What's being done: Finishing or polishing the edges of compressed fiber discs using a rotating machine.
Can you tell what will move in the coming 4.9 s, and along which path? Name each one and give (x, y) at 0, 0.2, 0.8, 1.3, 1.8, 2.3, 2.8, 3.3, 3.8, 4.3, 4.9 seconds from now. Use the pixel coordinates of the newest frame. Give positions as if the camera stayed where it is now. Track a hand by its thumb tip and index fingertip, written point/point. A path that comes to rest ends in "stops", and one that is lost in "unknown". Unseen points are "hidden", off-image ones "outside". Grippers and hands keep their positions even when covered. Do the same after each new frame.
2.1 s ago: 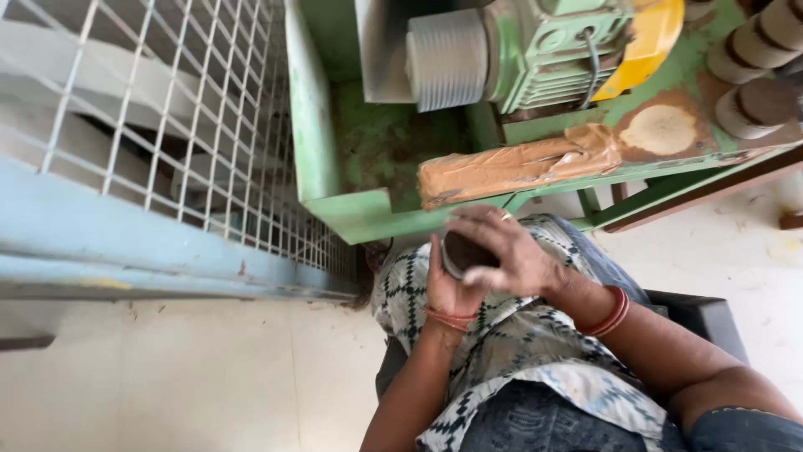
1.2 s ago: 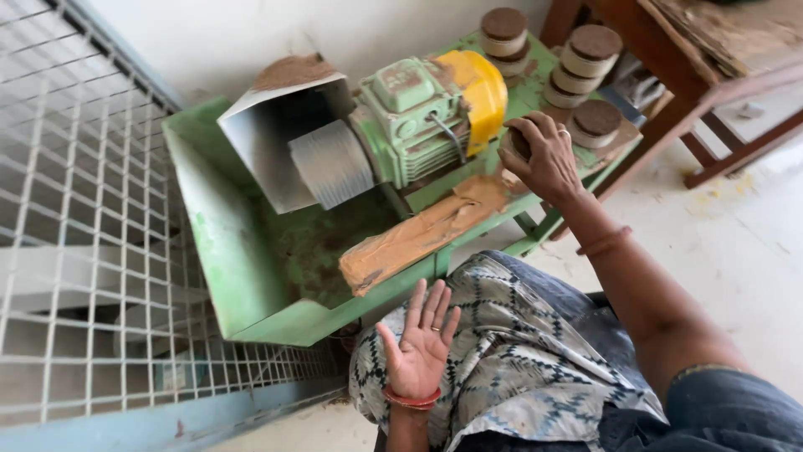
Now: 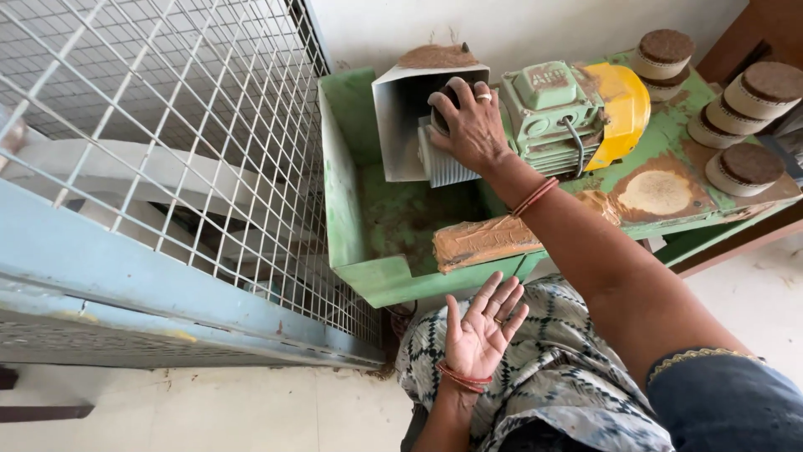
brown fiber disc with pale rim: (454, 110) (471, 153) (434, 147) (465, 112) (610, 176) (732, 168) outside (737, 125) stops
brown fiber disc with pale rim: (664, 53) (664, 53) (664, 53) (664, 53) (664, 53) (664, 53) (664, 53) (638, 68) (640, 103) (457, 110) (446, 105)
left hand: (446, 297)/(501, 276) (453, 292)/(507, 273) (449, 294)/(502, 272) (454, 293)/(509, 274) (436, 291)/(492, 278) (439, 279)/(495, 269) (415, 298)/(472, 282) (406, 330)/(456, 311) (409, 299)/(458, 276) (446, 281)/(494, 261) (442, 285)/(491, 268)
right hand: (433, 135)/(434, 103) (455, 174)/(455, 143) (420, 171)/(415, 136) (444, 132)/(445, 97) (538, 200)/(548, 160) (631, 185)/(650, 160) (686, 158)/(745, 122) (607, 88)/(661, 58) (690, 89)/(653, 65) (436, 130)/(435, 102) (434, 122)/(431, 94)

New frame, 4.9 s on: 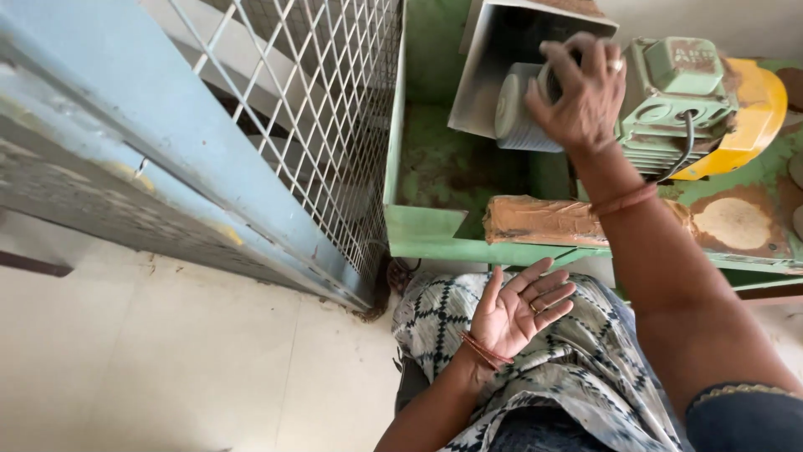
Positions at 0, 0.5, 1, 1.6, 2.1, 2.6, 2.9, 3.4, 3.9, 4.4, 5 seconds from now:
brown fiber disc with pale rim: (567, 73) (527, 137) (508, 118) (517, 116) (543, 77) (566, 47) (563, 131) (528, 97) (550, 57) (562, 29) (554, 51)
left hand: (494, 267)/(549, 262) (486, 260)/(540, 253) (474, 265)/(524, 246) (490, 260)/(539, 243) (495, 258)/(545, 246) (502, 259)/(552, 249) (503, 260)/(553, 251) (497, 260)/(546, 248) (497, 257)/(545, 247) (501, 254)/(549, 245) (504, 255)/(552, 246)
right hand: (537, 89)/(548, 56) (500, 145)/(505, 115) (471, 130)/(477, 98) (476, 141)/(477, 99) (499, 93)/(508, 54) (522, 64)/(536, 21) (522, 151)/(527, 112) (487, 118)/(493, 75) (509, 73)/(519, 28) (516, 48)/(528, 6) (512, 66)/(525, 20)

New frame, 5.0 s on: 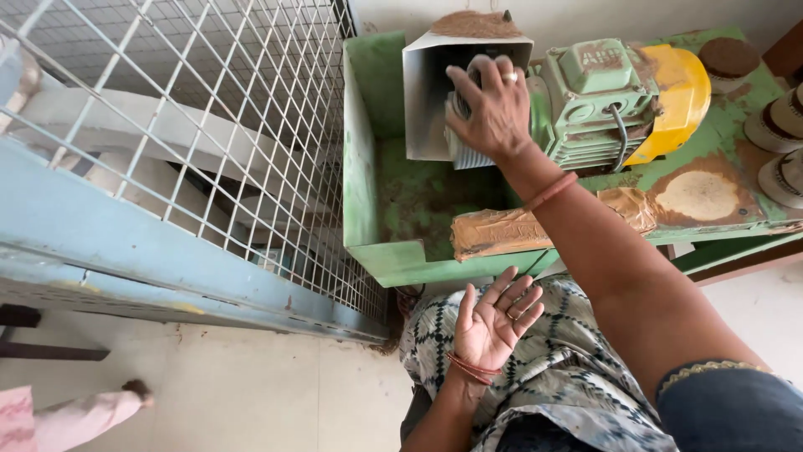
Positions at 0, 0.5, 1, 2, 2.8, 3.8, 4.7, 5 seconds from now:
brown fiber disc with pale rim: (477, 95) (482, 146) (490, 147) (492, 81) (493, 129) (479, 99) (478, 273) (493, 270)
left hand: (469, 284)/(515, 271) (473, 282)/(521, 271) (473, 284)/(522, 272) (471, 285)/(518, 272) (467, 286)/(515, 274) (464, 294)/(510, 280) (440, 268)/(483, 248) (465, 272)/(492, 258)
right hand: (449, 110)/(450, 71) (458, 163)/(453, 127) (466, 166)/(464, 131) (463, 96)/(466, 59) (467, 142)/(470, 107) (449, 121)/(448, 82) (503, 247)/(466, 235) (481, 313)/(473, 249)

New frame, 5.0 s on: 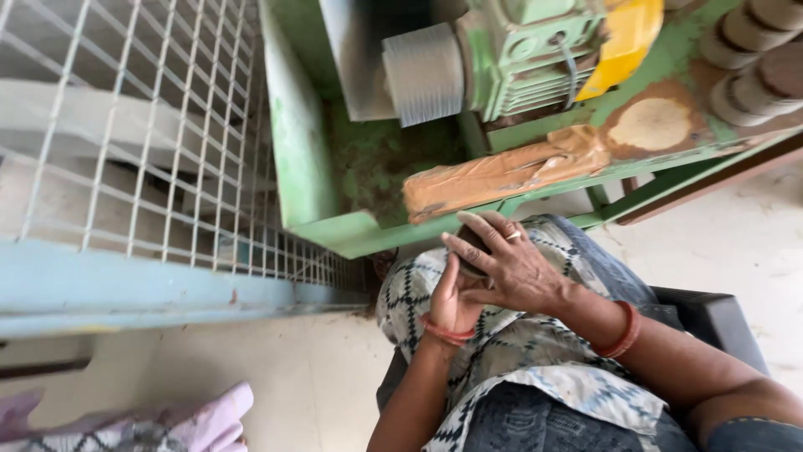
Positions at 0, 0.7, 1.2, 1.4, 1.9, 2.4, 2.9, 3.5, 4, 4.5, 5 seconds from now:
brown fiber disc with pale rim: (474, 249) (671, 132) (665, 126) (663, 126) (479, 143) (444, 107) (456, 59) (442, 49) (451, 59) (524, 124) (704, 132)
left hand: (447, 252)/(476, 235) (442, 258)/(496, 243) (429, 260)/(482, 242) (430, 259)/(483, 242) (440, 262)/(491, 251) (435, 259)/(489, 247) (437, 259)/(489, 247) (438, 253)/(488, 240) (448, 254)/(500, 243) (434, 248)/(484, 237) (444, 250)/(494, 240)
right hand: (461, 294)/(448, 230) (648, 128)/(678, 85) (630, 138)/(656, 90) (626, 143)/(644, 105) (455, 170)/(455, 132) (421, 132)/(417, 98) (430, 82)/(434, 45) (415, 72)/(417, 33) (425, 82)/(426, 44) (499, 150)/(511, 104) (665, 139)/(692, 110)

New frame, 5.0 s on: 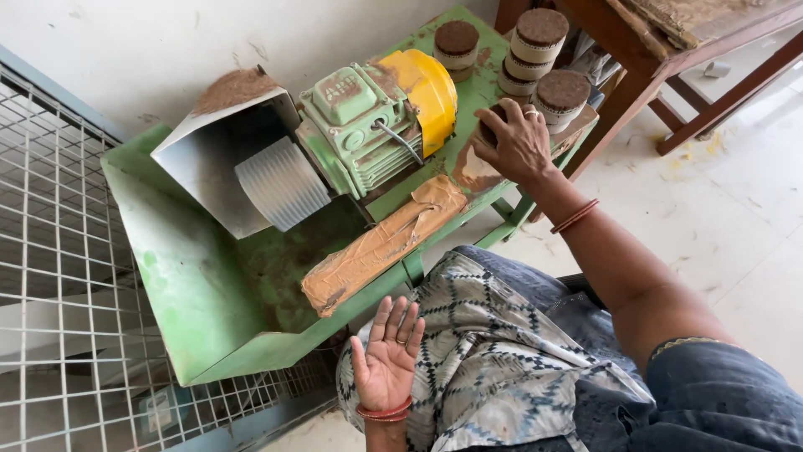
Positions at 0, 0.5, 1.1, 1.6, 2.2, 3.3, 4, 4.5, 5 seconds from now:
brown fiber disc with pale rim: (499, 126) (549, 74) (582, 83) (582, 83) (582, 83) hidden hidden hidden hidden
brown fiber disc with pale rim: (457, 43) (457, 43) (463, 47) (471, 73) (273, 190) (287, 217) (271, 204) (276, 224) (248, 204)
left hand: (350, 336)/(389, 299) (347, 340)/(382, 303) (364, 358)/(396, 320) (360, 354)/(392, 315) (368, 343)/(402, 305) (365, 332)/(402, 297) (377, 327)/(396, 308) (378, 330)/(395, 310) (374, 329)/(389, 310)
right hand: (473, 148)/(477, 119) (516, 85)/(533, 42) (443, 74)/(486, 25) (516, 60)/(474, 37) (271, 208)/(256, 186) (293, 231)/(270, 210) (279, 222)/(255, 201) (277, 239)/(252, 214) (244, 219)/(223, 195)

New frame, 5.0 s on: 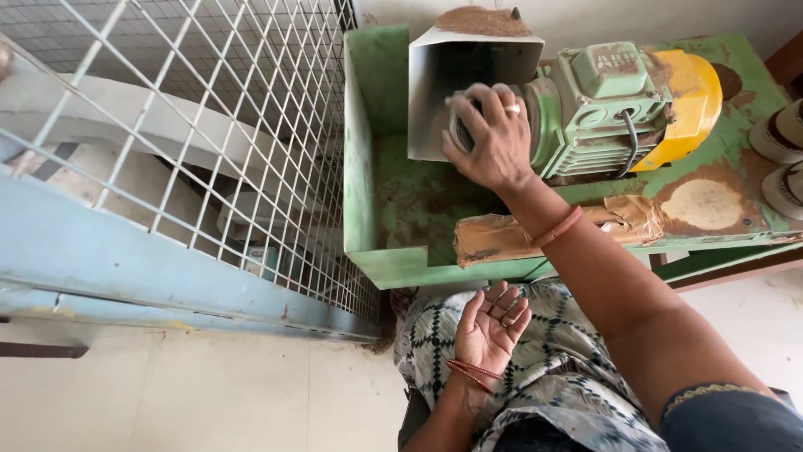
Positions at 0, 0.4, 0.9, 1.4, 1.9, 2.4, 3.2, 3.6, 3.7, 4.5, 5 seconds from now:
brown fiber disc with pale rim: (477, 119) (484, 79) (482, 140) (478, 141) (503, 99) (478, 73) (480, 115) (474, 74) (466, 84) (476, 127) (485, 73)
left hand: (479, 294)/(501, 287) (479, 291)/(502, 284) (479, 291)/(502, 284) (478, 290)/(502, 282) (474, 287)/(496, 278) (472, 283)/(495, 275) (474, 283)/(496, 275) (475, 282)/(497, 274) (474, 283)/(496, 275) (477, 283)/(499, 276) (470, 283)/(491, 274)
right hand: (448, 131)/(453, 99) (452, 93)/(458, 60) (457, 155)/(458, 120) (454, 163)/(453, 124) (475, 108)/(483, 76) (451, 87)/(456, 53) (449, 130)/(455, 94) (441, 89)/(446, 51) (435, 94)/(440, 55) (449, 142)/(449, 104) (457, 86)/(460, 50)

